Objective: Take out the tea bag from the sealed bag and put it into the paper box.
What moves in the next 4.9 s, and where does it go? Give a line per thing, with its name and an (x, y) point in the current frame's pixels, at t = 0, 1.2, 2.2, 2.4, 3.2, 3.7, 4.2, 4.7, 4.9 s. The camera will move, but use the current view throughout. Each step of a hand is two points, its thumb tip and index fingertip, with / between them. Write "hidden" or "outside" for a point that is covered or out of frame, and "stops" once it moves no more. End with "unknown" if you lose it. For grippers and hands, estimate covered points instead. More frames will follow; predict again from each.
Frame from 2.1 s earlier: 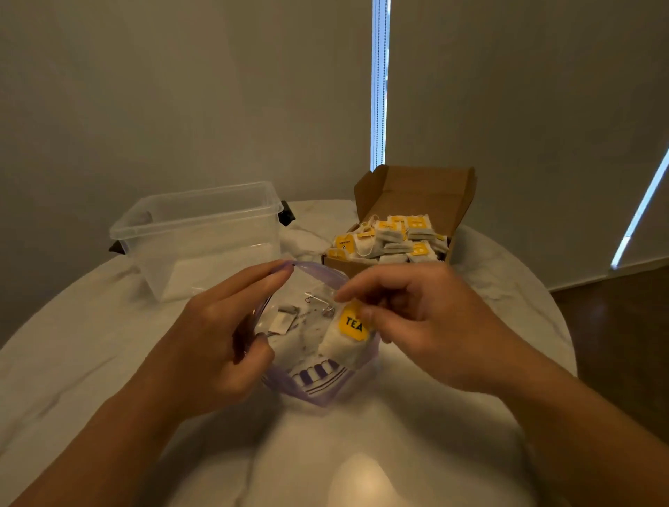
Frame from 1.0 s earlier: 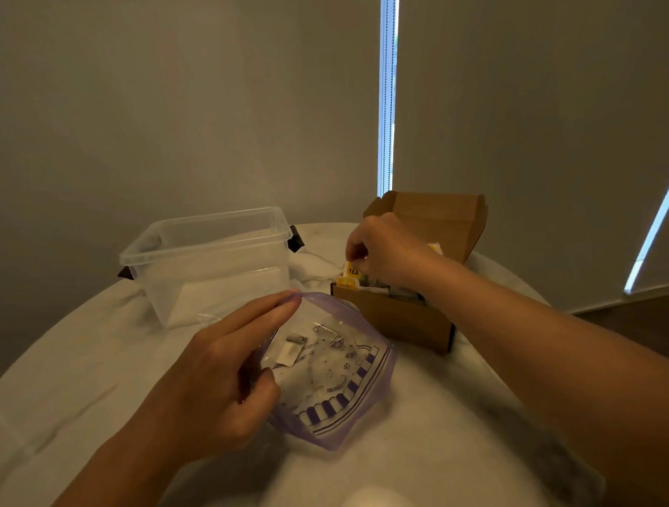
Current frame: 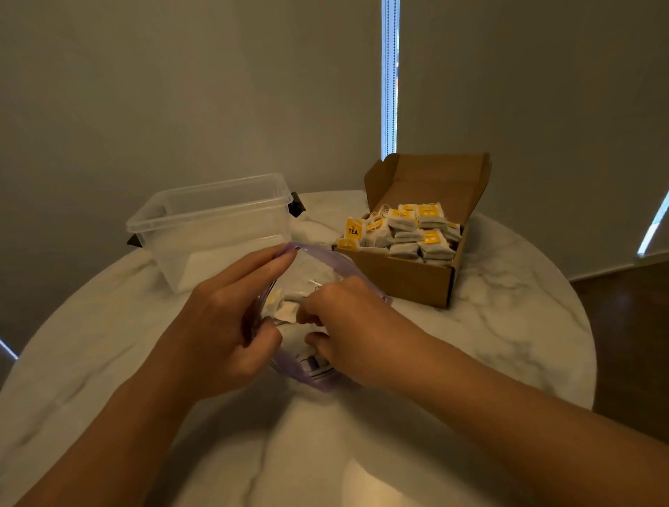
clear zip bag with purple trim: (308, 303) (305, 313) (296, 311) (292, 310) (295, 276) (309, 267) (311, 263) (284, 294) (290, 297)
tea bag with yellow patterned tag: (286, 312) (315, 342) (421, 226) stops
tea bag with folded yellow tag: hidden hidden (261, 301) (261, 301) (261, 301) (273, 302) (288, 311) (308, 325) (315, 332)
left hand: (278, 317)/(298, 254) (278, 319)/(304, 257) (239, 306)/(269, 243) (235, 304)/(263, 240) (260, 310)/(287, 241) (263, 315)/(294, 246) (262, 314)/(293, 246) (254, 307)/(280, 236) (257, 308)/(280, 240)
right hand: (301, 331)/(288, 310) (326, 320)/(320, 324) (432, 206)/(432, 210) (432, 207)/(432, 208) (284, 313)/(269, 303) (279, 289)/(279, 297) (273, 304)/(277, 302) (313, 308)/(309, 296) (321, 310)/(313, 305)

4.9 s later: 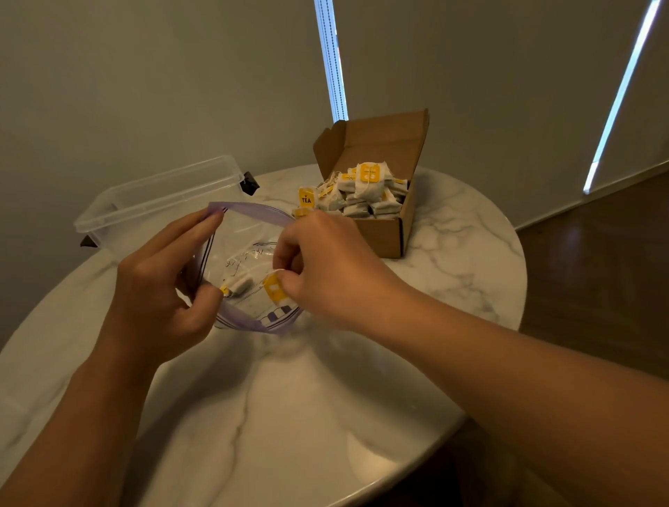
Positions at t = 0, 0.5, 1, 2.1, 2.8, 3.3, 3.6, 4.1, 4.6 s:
clear zip bag with purple trim: (247, 264) (267, 268) (268, 270) (269, 269) (247, 259) (237, 258) (283, 241) (264, 235) (245, 264)
tea bag with folded yellow tag: (276, 293) (343, 224) (332, 151) hidden hidden hidden hidden hidden hidden
tea bag with yellow RELAX tag: (239, 285) (239, 285) (239, 285) (239, 285) (239, 285) (237, 288) (237, 285) (239, 290) (270, 277)
left hand: (216, 278)/(229, 213) (222, 278)/(234, 214) (222, 277)/(237, 213) (227, 279)/(236, 216) (230, 285)/(248, 220) (228, 281)/(244, 218) (227, 281)/(245, 219) (229, 284)/(249, 224) (218, 276)/(228, 214)
right hand: (278, 272)/(270, 269) (344, 196)/(328, 191) (325, 129)/(319, 128) (309, 199)/(307, 202) (249, 270)/(249, 270) (243, 277)/(249, 264) (243, 281)/(243, 261) (241, 283)/(247, 276) (278, 265)/(272, 257)

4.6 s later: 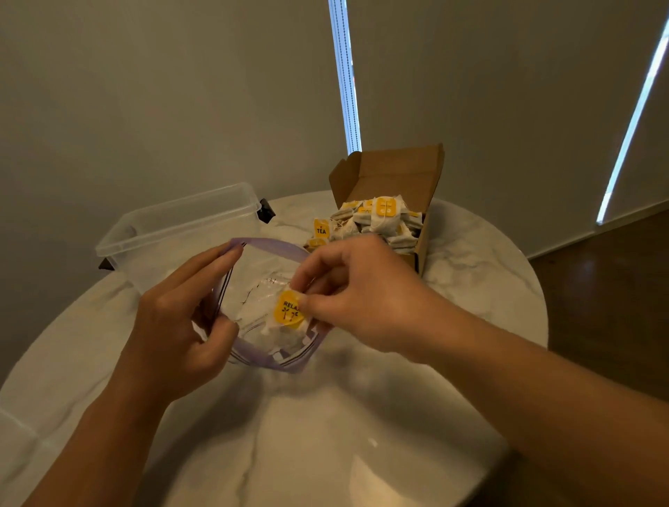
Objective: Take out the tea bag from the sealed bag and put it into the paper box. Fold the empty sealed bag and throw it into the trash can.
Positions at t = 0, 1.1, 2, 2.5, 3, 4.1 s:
clear zip bag with purple trim: (261, 298) (247, 295) (248, 292) (249, 292) (251, 293) (247, 375)
tea bag with yellow RELAX tag: (287, 317) (348, 174) (361, 202) stops
left hand: (234, 311)/(247, 247) (189, 303)/(197, 233) (184, 304)/(197, 231) (186, 302)/(195, 231) (195, 296)/(202, 232) (209, 435)/(217, 333)
right hand: (295, 302)/(289, 294) (353, 166)/(350, 158) (370, 194)/(365, 189) (371, 192)/(375, 190) (339, 160)/(337, 159) (350, 332)/(339, 329)

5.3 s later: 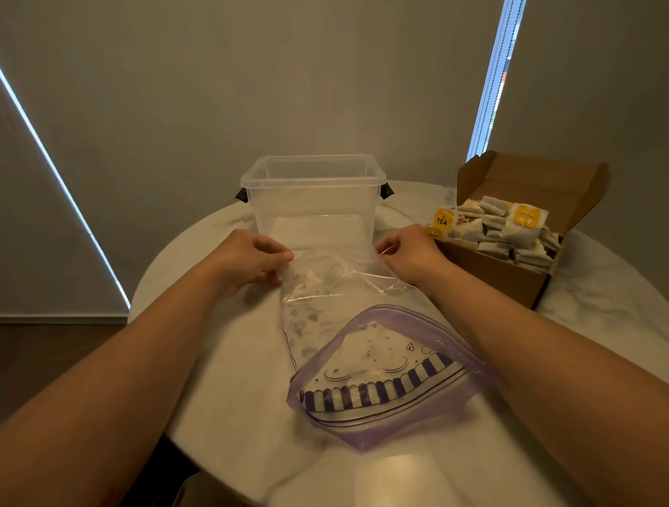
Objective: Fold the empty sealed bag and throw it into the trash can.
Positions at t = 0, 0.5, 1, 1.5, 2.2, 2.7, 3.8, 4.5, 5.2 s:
clear zip bag with purple trim: (355, 340) (333, 341) (328, 343) (335, 341) (334, 332) (345, 354) (350, 360) (343, 355) (355, 358)
left hand: (289, 259)/(288, 260) (280, 251)/(276, 252) (274, 240)/(271, 241) (269, 225)/(277, 243) (271, 244)/(277, 249) (374, 239)/(373, 243) (358, 240)/(359, 234) (294, 312)/(306, 282) (295, 352)/(316, 289)
right hand: (379, 259)/(370, 256) (390, 248)/(385, 249) (382, 248)/(380, 250) (388, 236)/(383, 239) (397, 264)/(393, 272) (390, 273)/(385, 279) (433, 312)/(445, 330) (364, 315)/(349, 287) (380, 343)/(358, 289)

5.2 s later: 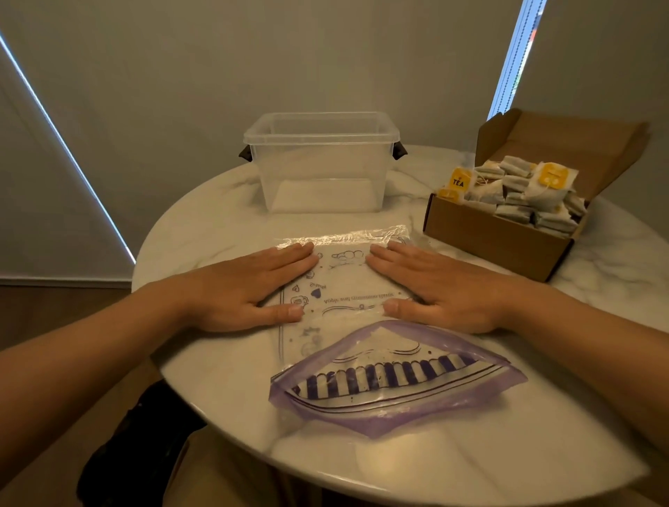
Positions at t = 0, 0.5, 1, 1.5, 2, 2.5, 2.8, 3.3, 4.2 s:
clear zip bag with purple trim: (361, 319) (371, 321) (372, 328) (371, 334) (374, 351) (374, 365) (376, 383) (389, 355) (381, 307)
left hand: (300, 312)/(322, 251) (346, 306)/(365, 267) (344, 335)/(369, 271) (349, 385)/(370, 292) (350, 428)/(372, 320) (273, 504)/(300, 384) (260, 469)/(289, 411) (286, 366)/(311, 339) (319, 307)/(299, 234)
right hand: (387, 306)/(366, 251) (399, 318)/(369, 277) (410, 350)/(377, 277) (407, 389)/(377, 300) (414, 424)/(381, 318) outside/(441, 391) outside/(468, 429) (497, 402)/(462, 370) (469, 322)/(472, 276)

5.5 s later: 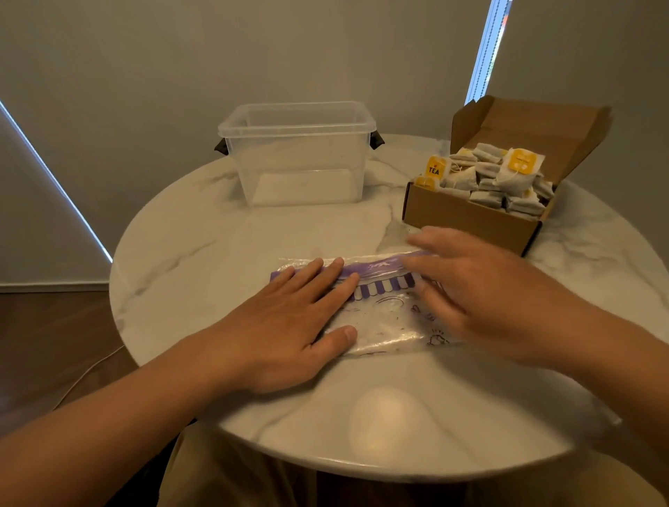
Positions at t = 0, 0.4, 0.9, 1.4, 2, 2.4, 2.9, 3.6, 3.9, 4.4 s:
clear zip bag with purple trim: (371, 308) (365, 306) (364, 301) (355, 305) (358, 312) (359, 310) (355, 314) (354, 319) (363, 322) (359, 342)
left hand: (356, 327)/(363, 265) (340, 274)/(359, 258) (334, 272)/(358, 254) (333, 273)/(357, 254) (346, 311)/(357, 260) (339, 329)/(351, 268) (339, 330)/(348, 270) (338, 318)/(357, 255) (326, 365)/(354, 302) (284, 362)/(337, 349)
right hand: (415, 275)/(399, 268) (398, 283)/(380, 276) (394, 273)/(373, 259) (373, 308)/(362, 257) (377, 328)/(353, 269) (397, 333)/(363, 283) (352, 291)/(342, 244) (352, 296)/(342, 249) (359, 286)/(344, 246) (432, 350)/(405, 346)

